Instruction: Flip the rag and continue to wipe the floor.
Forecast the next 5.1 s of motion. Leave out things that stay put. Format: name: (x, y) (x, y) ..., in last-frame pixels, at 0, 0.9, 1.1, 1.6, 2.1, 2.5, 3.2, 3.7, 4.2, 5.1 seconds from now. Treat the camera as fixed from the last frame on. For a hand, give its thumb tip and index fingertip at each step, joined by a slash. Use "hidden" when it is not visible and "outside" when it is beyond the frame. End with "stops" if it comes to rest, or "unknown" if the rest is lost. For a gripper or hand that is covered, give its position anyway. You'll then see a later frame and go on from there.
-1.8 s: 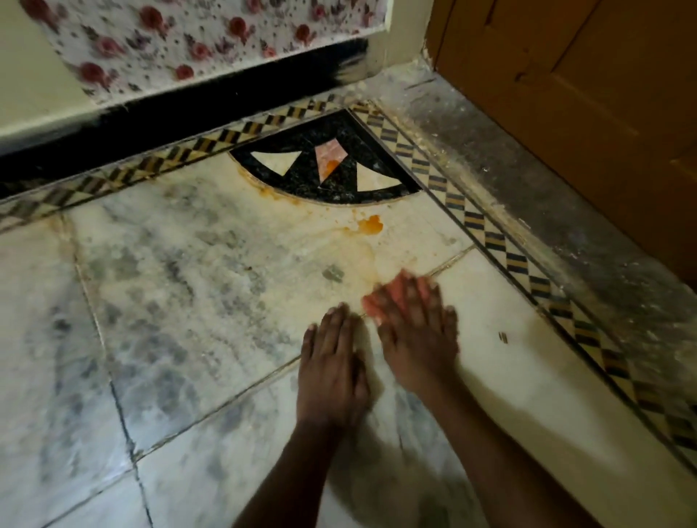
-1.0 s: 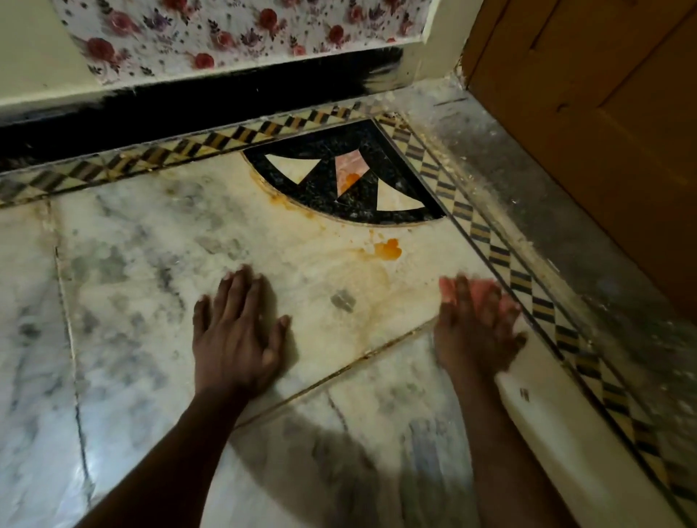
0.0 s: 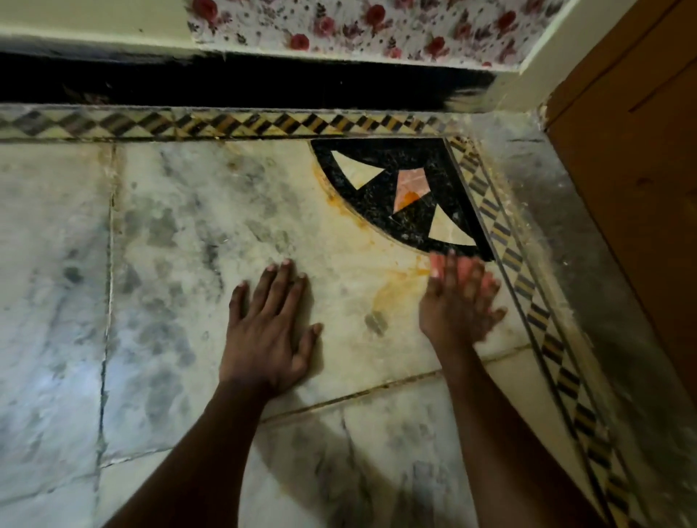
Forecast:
pink-orange rag: (460, 274) (432, 292) (438, 249) (462, 279) (433, 255) (447, 248) (387, 200) (383, 179) (370, 172) (351, 137)
left hand: (314, 322)/(299, 273) (311, 317)/(298, 271) (311, 316)/(298, 272) (310, 318)/(300, 273) (294, 253)/(277, 217) (303, 230)/(280, 197) (299, 227)/(279, 196) (296, 228)/(276, 198) stops
right hand: (440, 273)/(460, 254) (421, 301)/(430, 273) (413, 253)/(427, 231) (429, 279)/(452, 257) (404, 261)/(426, 237) (427, 253)/(445, 230) (376, 217)/(382, 187) (374, 195)/(374, 168) (364, 182)/(362, 161) (340, 148)/(348, 122)

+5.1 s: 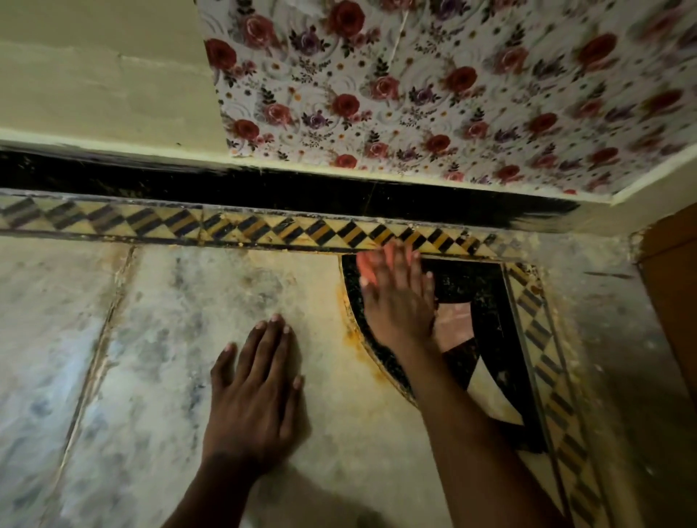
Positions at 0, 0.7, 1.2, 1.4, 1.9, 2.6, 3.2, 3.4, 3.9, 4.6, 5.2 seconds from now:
pink-orange rag: (387, 261) (389, 306) (384, 374) (373, 273) (417, 272) (382, 403) (461, 404) (387, 402) (384, 430) (409, 409) (390, 482)
left hand: (295, 379)/(284, 331) (295, 379)/(284, 330) (296, 378)/(283, 328) (296, 378)/(285, 329) (296, 378)/(282, 328) (298, 379)/(284, 329) (297, 384)/(283, 329) (298, 383)/(284, 330) (298, 383)/(283, 330) (297, 398)/(287, 341) (302, 511)/(298, 440)
right hand: (372, 274)/(387, 242) (378, 322)/(388, 285) (373, 401)/(380, 356) (342, 283)/(364, 252) (392, 276)/(415, 250) (369, 432)/(376, 387) (436, 405)/(458, 369) (371, 427)/(373, 381) (373, 459)/(378, 412) (378, 424)/(391, 383) (369, 515)/(373, 461)

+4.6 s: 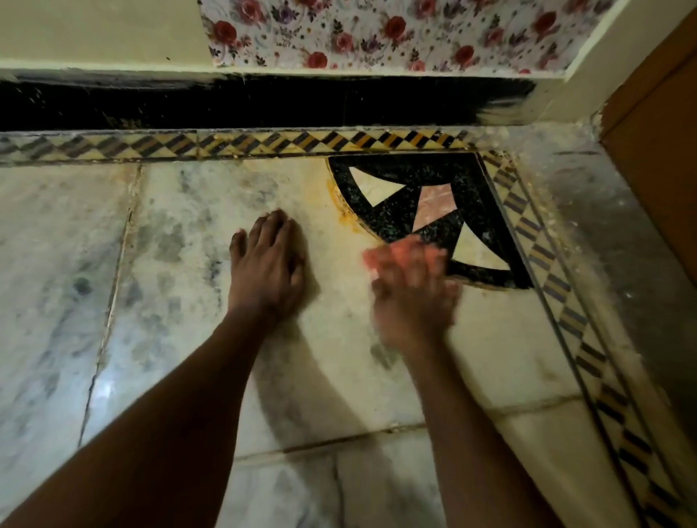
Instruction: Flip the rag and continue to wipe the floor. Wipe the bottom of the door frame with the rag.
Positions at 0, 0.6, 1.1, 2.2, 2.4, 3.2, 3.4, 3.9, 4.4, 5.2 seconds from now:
pink-orange rag: (403, 258) (393, 311) (388, 333) hidden hidden hidden hidden hidden hidden hidden
left hand: (303, 258)/(288, 221) (320, 337)/(309, 290) (316, 341)/(306, 296) unknown
right hand: (377, 274)/(384, 242) (379, 340)/(376, 297) (377, 362)/(381, 319) unknown

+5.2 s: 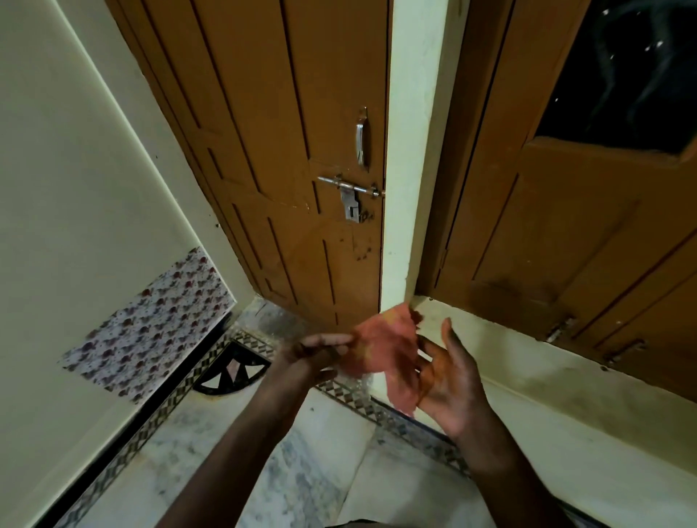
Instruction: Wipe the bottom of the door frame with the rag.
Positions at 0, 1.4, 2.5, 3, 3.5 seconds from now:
pink-orange rag: (387, 351) (365, 355) (424, 321) (438, 305) (439, 311)
left hand: (341, 351)/(351, 341) (332, 347)/(338, 332) (410, 323)/(413, 298) (430, 303)/(433, 302) (434, 309)/(432, 306)
right hand: (440, 319)/(399, 333) (387, 342)/(391, 336) (442, 322)/(453, 302) (449, 308)/(446, 302) (442, 311)/(444, 310)

